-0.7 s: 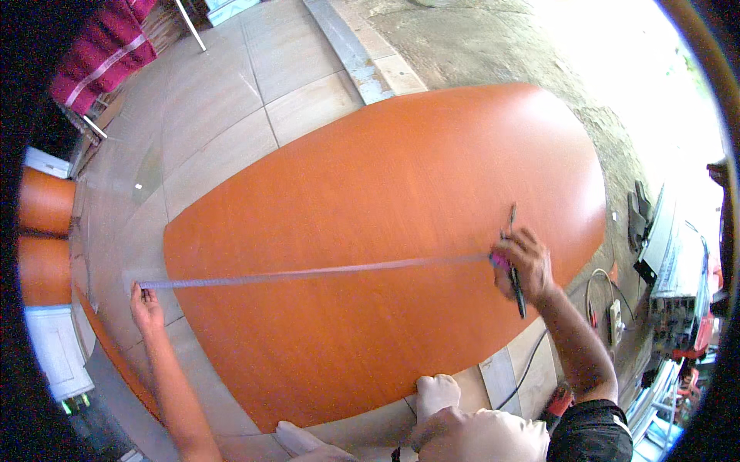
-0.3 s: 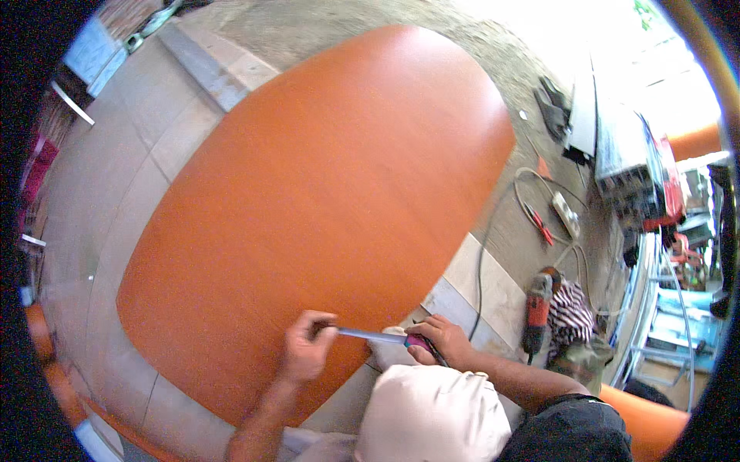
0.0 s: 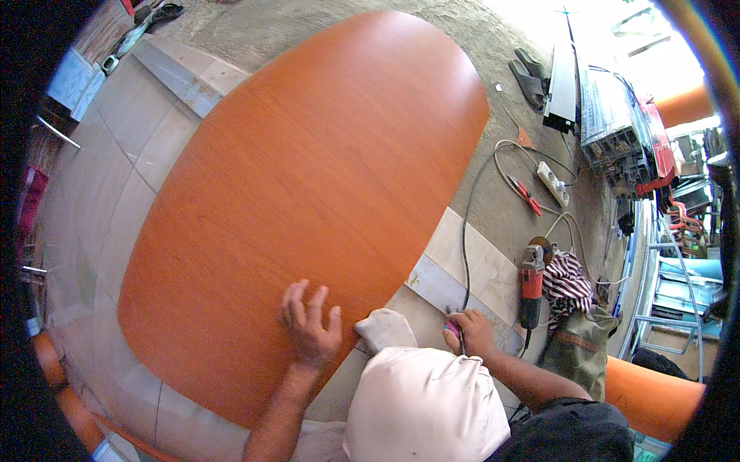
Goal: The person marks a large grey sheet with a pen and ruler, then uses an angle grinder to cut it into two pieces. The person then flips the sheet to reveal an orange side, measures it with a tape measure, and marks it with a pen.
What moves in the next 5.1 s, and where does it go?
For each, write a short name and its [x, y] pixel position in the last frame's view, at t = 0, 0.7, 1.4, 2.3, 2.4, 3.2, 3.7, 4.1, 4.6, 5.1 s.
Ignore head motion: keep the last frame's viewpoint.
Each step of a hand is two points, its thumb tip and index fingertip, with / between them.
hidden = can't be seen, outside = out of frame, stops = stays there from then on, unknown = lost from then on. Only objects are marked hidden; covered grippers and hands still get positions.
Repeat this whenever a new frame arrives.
large orange wood-grain sheet: [303, 202] [302, 214] [285, 216] [273, 214] [272, 214] [281, 207] [287, 212] stops
black pen: [460, 338] [449, 306] [445, 294] [437, 286] stops
left hand: [336, 310]/[321, 288] [259, 283]/[219, 261] [150, 398]/[159, 386] [112, 398]/[118, 382] [111, 397]/[118, 381] [138, 382]/[142, 376] [142, 370]/[143, 375] [138, 366]/[132, 370] [133, 362]/[135, 367] [133, 362]/[135, 367]
right hand: [445, 334]/[450, 318] [439, 303]/[449, 273] [431, 300]/[446, 260] [419, 296]/[439, 257] [419, 295]/[439, 256] stops

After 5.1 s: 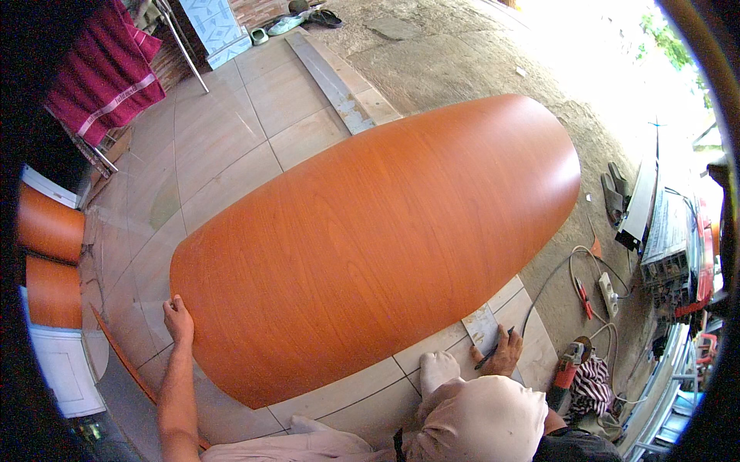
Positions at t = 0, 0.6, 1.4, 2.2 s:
black pen: [491, 351] [492, 352] [520, 361] [546, 364]
left hand: [175, 295]/[172, 300] [176, 295]/[173, 300] [301, 351]/[298, 320] outside/[240, 452]
right hand: [474, 351]/[503, 327] [474, 351]/[502, 328] [502, 379]/[519, 355] [502, 459]/[499, 452]

